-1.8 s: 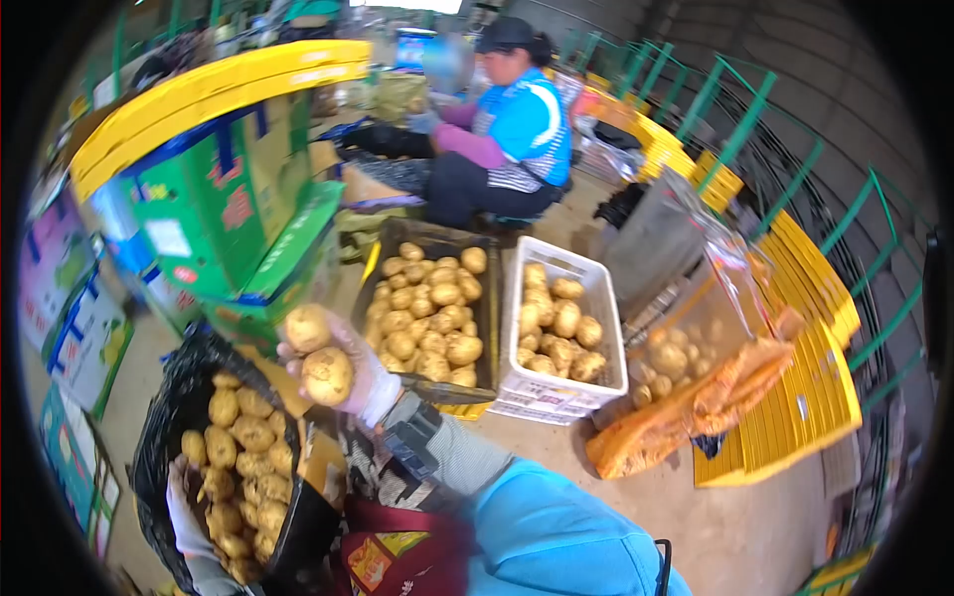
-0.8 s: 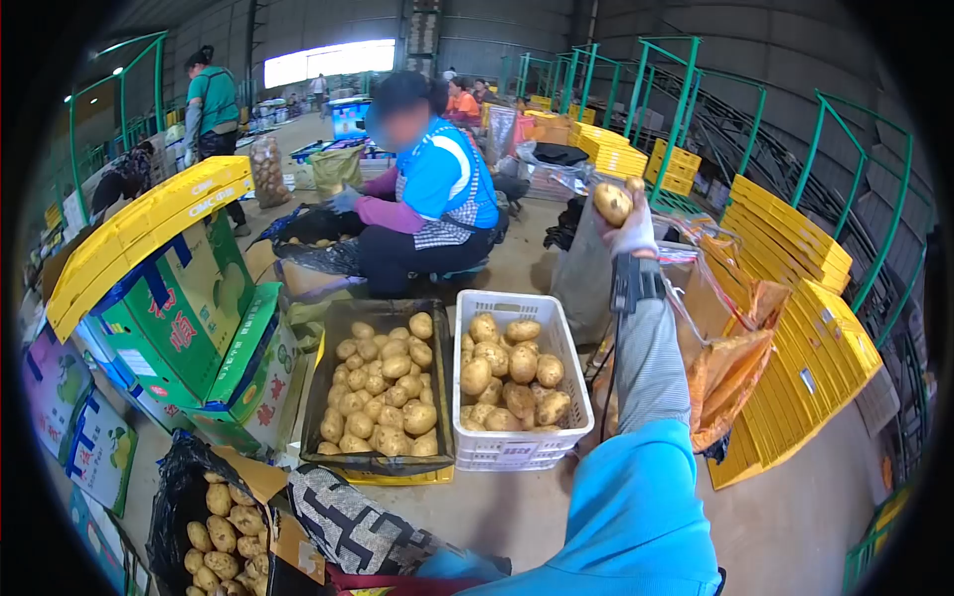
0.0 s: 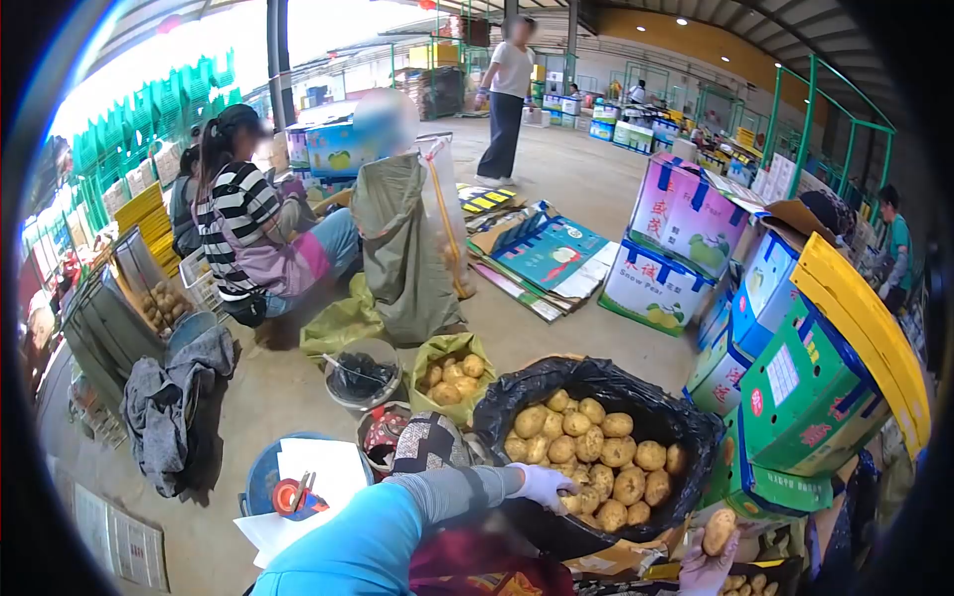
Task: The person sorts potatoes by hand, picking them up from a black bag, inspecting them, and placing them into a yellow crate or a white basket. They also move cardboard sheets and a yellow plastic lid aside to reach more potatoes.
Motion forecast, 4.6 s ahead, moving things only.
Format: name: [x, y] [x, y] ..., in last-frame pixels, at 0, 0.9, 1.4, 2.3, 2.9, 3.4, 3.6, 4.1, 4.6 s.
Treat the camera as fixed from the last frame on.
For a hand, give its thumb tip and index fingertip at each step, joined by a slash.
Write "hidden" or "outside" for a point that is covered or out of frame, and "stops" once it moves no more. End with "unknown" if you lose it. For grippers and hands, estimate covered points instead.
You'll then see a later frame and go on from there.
oval blemished potato: [718, 530] [654, 462] [668, 480] [573, 400] outside hidden hidden hidden hidden
large oblong potato: [675, 457] [675, 457] [675, 457] [675, 457] [675, 457] [675, 457] [675, 457] [651, 458] [664, 442]
left hand: [560, 513]/[573, 490] [646, 462]/[658, 452] [641, 449]/[652, 446] [568, 383]/[578, 377] [614, 426]/[616, 421] [617, 430]/[625, 427] [611, 393]/[624, 407] [602, 367]/[618, 397] [621, 392]/[627, 406]
right hand: [729, 536]/[723, 521] [641, 489]/[677, 454] [696, 483]/[663, 473] [656, 512]/[671, 513] outside unknown

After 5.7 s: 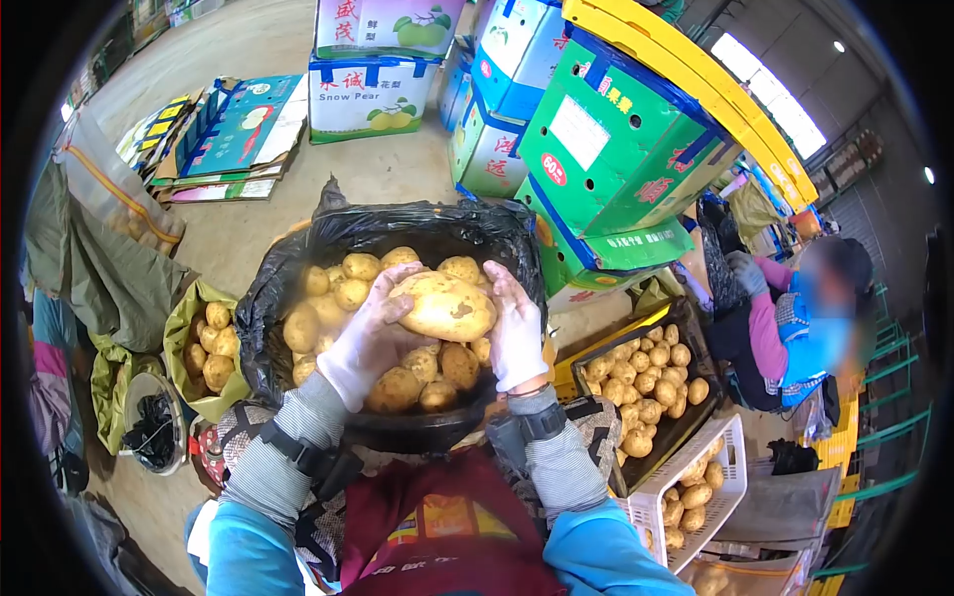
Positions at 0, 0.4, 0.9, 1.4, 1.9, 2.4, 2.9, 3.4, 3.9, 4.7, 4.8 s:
large oblong potato: [444, 305] [441, 305] [442, 303] [445, 295] [447, 292] [436, 305] [645, 376] hidden hidden hidden hidden
large dark-spotted potato: [394, 390] [394, 390] [394, 390] [394, 390] [394, 390] [394, 390] [394, 390] [394, 390] [380, 393] [412, 293] [418, 292]
left hand: [408, 300]/[417, 268] [426, 305]/[427, 267] [451, 332]/[429, 270] [455, 335]/[423, 258] [448, 329]/[416, 256] [387, 281]/[407, 270] [407, 289]/[419, 275] [355, 278]/[370, 271] [305, 239]/[332, 234] [378, 266]/[359, 248] [421, 286]/[404, 254]
right hand: [502, 277]/[488, 263] [490, 296]/[472, 298] [474, 296]/[476, 277] [501, 296]/[464, 293] [490, 286]/[485, 269] [480, 300]/[476, 281] [670, 391]/[652, 365] [699, 423]/[708, 413] [405, 400]/[369, 388] [410, 335]/[419, 256] [418, 334]/[436, 250]

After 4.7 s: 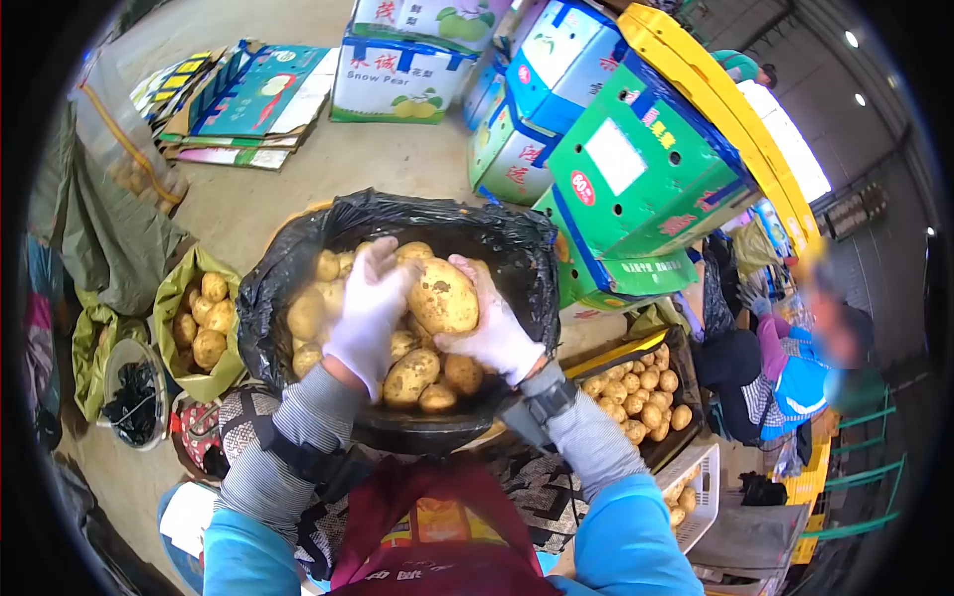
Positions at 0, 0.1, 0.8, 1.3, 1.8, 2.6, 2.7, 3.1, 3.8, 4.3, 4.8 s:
large dark-spotted potato: [443, 297] [454, 298] [475, 314] [475, 327] [503, 345] hidden hidden hidden hidden hidden hidden
large speckled potato: [495, 311] [495, 311] [495, 311] [495, 311] [495, 311] [495, 311] [495, 311] [489, 301] [491, 308] [488, 316] [467, 326]
left hand: [415, 265]/[391, 242] [464, 294]/[442, 256] [471, 315]/[463, 269] [461, 345]/[471, 276] [422, 283]/[437, 263] [390, 289]/[384, 287] [386, 289]/[383, 284] [378, 247]/[386, 242] [387, 246]/[398, 240] [484, 331]/[470, 262] [433, 272]/[459, 280]
right hand: [438, 341]/[456, 260] [448, 341]/[482, 259] [459, 354]/[504, 289] [513, 305]/[503, 300] [489, 384]/[500, 323] [685, 434]/[691, 423] [658, 377]/[660, 358] [486, 321]/[491, 299] [483, 311]/[496, 290] [524, 331]/[503, 282] [482, 352]/[506, 296]

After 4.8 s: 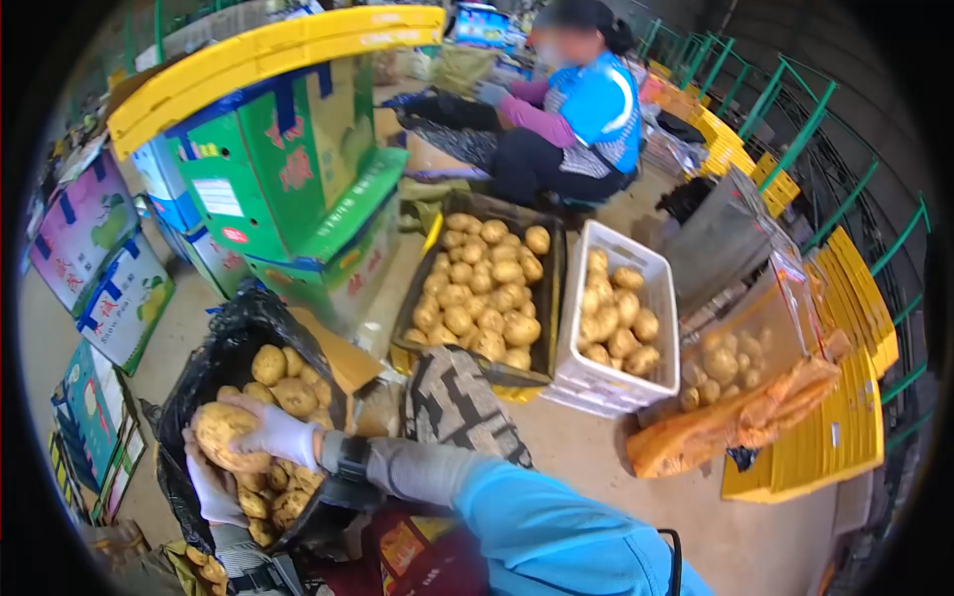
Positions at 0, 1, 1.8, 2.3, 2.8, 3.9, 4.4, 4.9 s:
large speckled potato: [231, 435] [663, 271] hidden hidden hidden hidden hidden hidden
large plump potato: [295, 396] [295, 396] [291, 386] [269, 391] [213, 423] [207, 416] [381, 307] [864, 277]
left hand: [189, 432]/[208, 413] [219, 460]/[219, 449] [148, 461]/[154, 445] [168, 448]/[175, 437] [178, 432]/[181, 413] [167, 430]/[170, 405] [192, 419]/[194, 402] [235, 449]/[233, 436]
right hand: [233, 449]/[220, 396] [682, 261]/[665, 257] [281, 399]/[285, 373] [244, 397]/[259, 382] [212, 411]/[221, 421] [195, 382]/[195, 397] [432, 298]/[396, 281] [872, 250]/[855, 241]

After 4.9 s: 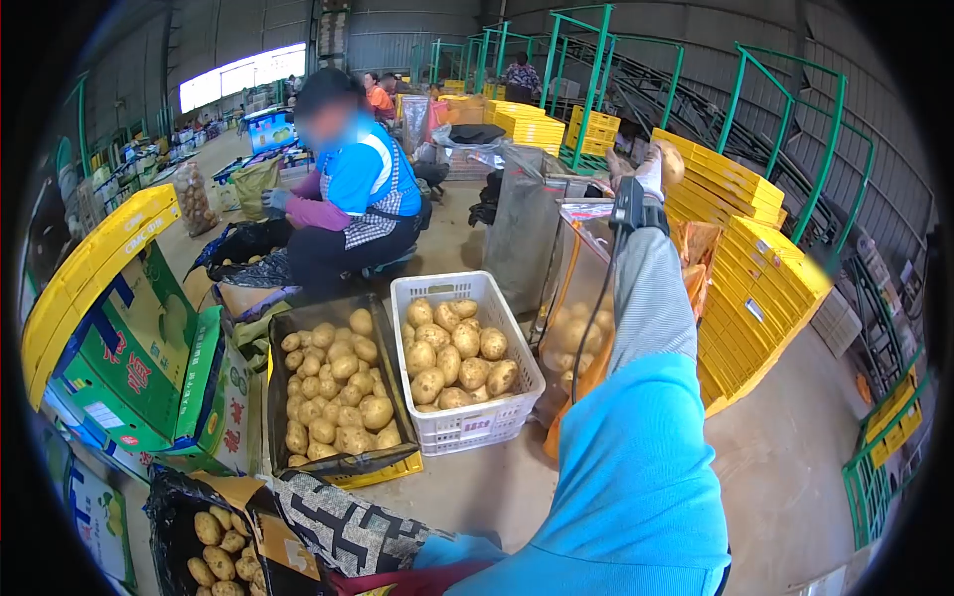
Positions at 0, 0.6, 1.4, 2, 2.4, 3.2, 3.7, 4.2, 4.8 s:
oval yellow potato: [260, 555] [260, 555] [214, 559] [167, 589] [165, 584] [165, 588] [183, 587] [208, 466] [306, 425]
left hand: outside/[204, 595] outside outside/[169, 595] outside/[161, 584] outside/[152, 581] outside/[145, 583] outside/[169, 580] [190, 585]/[184, 577] [190, 582]/[188, 578]
right hand: [653, 132]/[632, 138] [199, 517]/[195, 509] [212, 555]/[208, 543] [169, 578]/[152, 561] [170, 578]/[162, 560] [162, 576]/[161, 564] outside/[164, 559] [211, 470]/[210, 442] [302, 429]/[298, 418]

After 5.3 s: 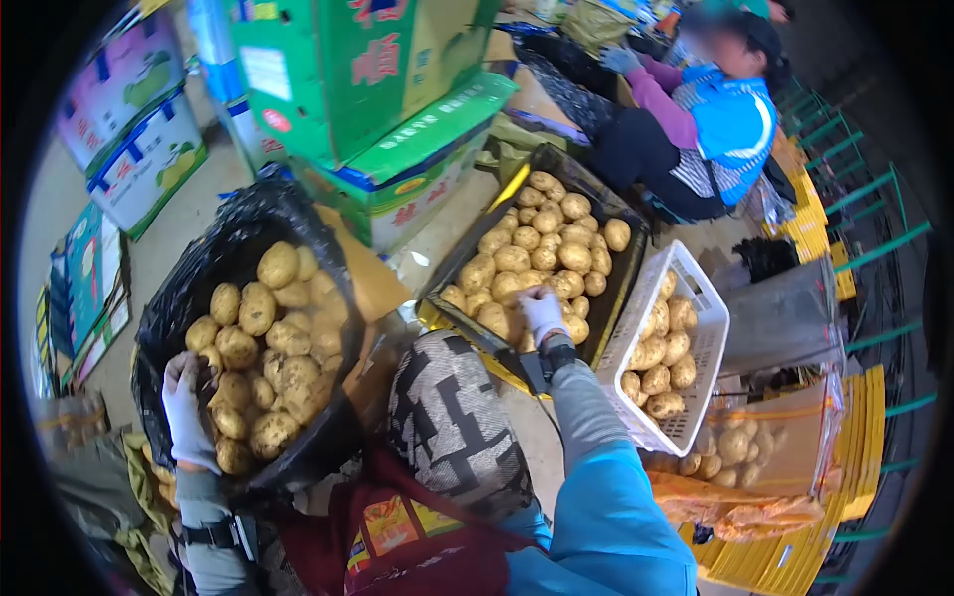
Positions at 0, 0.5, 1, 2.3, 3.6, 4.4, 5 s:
scuffed yellow potato: [307, 403] [307, 403] [317, 393] [198, 370] [672, 348] [126, 474] hidden
left hand: [191, 357]/[193, 353] [141, 382]/[152, 365] [124, 386]/[134, 371] [184, 404]/[189, 339] [205, 366]/[220, 345] [127, 472]/[121, 465] [104, 455]/[101, 438]
right hand: [520, 294]/[523, 295] [272, 394]/[297, 363] [309, 413]/[314, 386] [204, 349]/[217, 297] [720, 344]/[693, 307] [189, 384]/[196, 377] [202, 448]/[180, 406]

